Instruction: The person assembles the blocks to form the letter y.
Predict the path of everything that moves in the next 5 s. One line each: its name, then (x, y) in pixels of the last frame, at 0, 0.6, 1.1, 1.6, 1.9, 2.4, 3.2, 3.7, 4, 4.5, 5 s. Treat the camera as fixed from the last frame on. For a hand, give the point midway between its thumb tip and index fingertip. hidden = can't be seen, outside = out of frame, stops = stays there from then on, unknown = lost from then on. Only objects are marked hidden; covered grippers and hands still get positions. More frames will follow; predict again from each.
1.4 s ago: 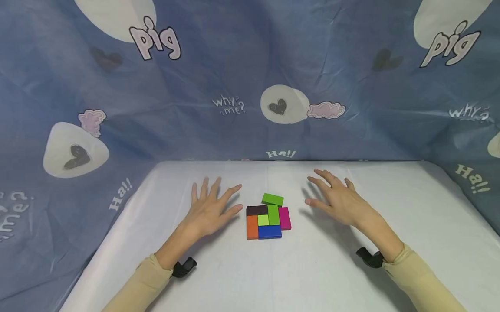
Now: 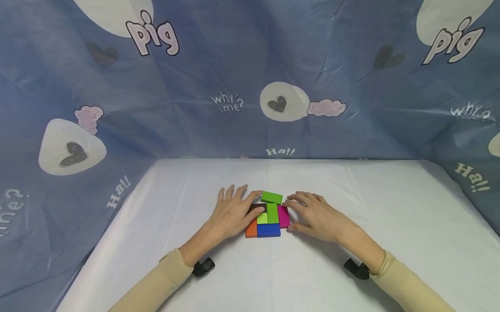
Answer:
magenta rectangular block: (284, 217) (284, 217) (284, 217) (285, 217) (286, 217) (291, 214) (296, 196) (296, 192) (298, 190) (298, 188) (298, 185)
left hand: (257, 201) (263, 199) (269, 201) (274, 201) (275, 200) (274, 200) (272, 193) (272, 194) (271, 194) (267, 194) (266, 192)
right hand: (280, 216) (278, 219) (277, 219) (278, 219) (280, 217) (285, 215) (290, 195) (290, 192) (293, 190) (293, 188) (293, 184)

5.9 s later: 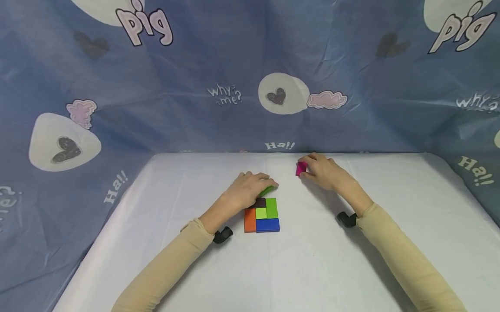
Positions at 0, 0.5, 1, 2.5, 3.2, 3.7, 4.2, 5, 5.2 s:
green rectangular block: (267, 190) (269, 188) (271, 186) (283, 181) (290, 180) (292, 179) (296, 178) stops
left hand: (262, 190) (263, 186) (267, 185) (280, 180) (287, 179) (288, 179) (291, 179) (287, 179) (285, 178)

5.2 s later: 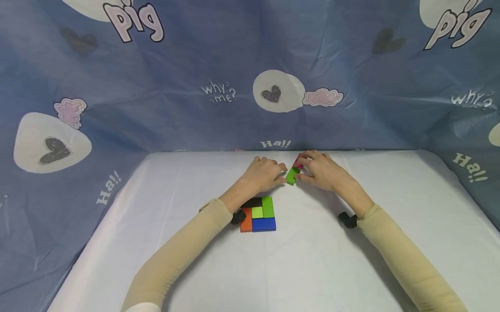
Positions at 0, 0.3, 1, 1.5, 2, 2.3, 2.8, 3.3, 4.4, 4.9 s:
left hand: (281, 177) (279, 178) (268, 182) (263, 197) (268, 208) (268, 208) (267, 207) (262, 206) (253, 204) (251, 205)

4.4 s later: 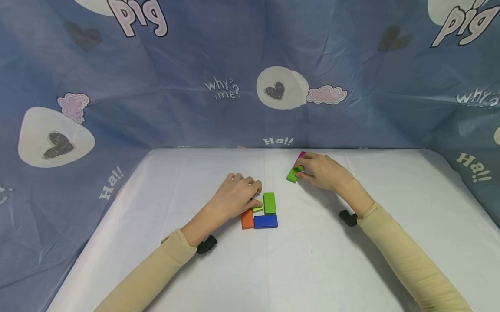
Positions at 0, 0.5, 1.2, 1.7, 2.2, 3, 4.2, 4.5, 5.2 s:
small lime square block: (258, 207) (257, 201) (259, 194) (261, 191) (266, 187) (283, 186) (290, 187) stops
left hand: (255, 201) (253, 202) (254, 196) (256, 192) (262, 187) (279, 187) (283, 188) (281, 186) (281, 183)

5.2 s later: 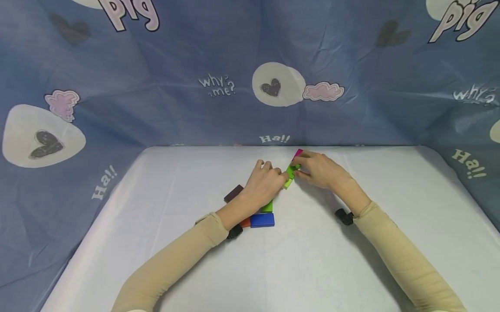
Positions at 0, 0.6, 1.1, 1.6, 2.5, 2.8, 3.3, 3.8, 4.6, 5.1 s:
green rectangular block: (267, 206) (267, 206) (267, 206) (267, 206) (267, 203) (267, 203) (267, 203) (266, 198) (268, 193) (268, 187)
left hand: (278, 181) (279, 182) (273, 186) (267, 199) (265, 203) (264, 203) (263, 205) (262, 200) (263, 194) (264, 188)

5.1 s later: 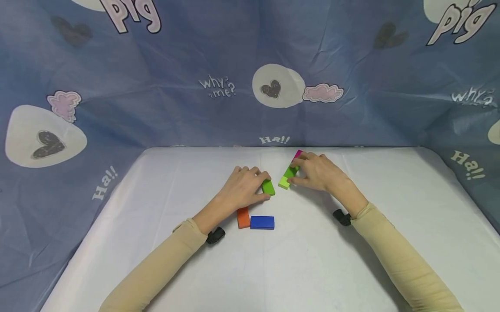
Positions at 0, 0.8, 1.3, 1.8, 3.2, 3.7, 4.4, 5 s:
green rectangular block: (268, 187) (269, 186) (268, 184) (267, 180) (269, 180) (272, 177) stops
left hand: (264, 189) (265, 187) (264, 184) (262, 181) (263, 181) (265, 179) (268, 177) (270, 177)

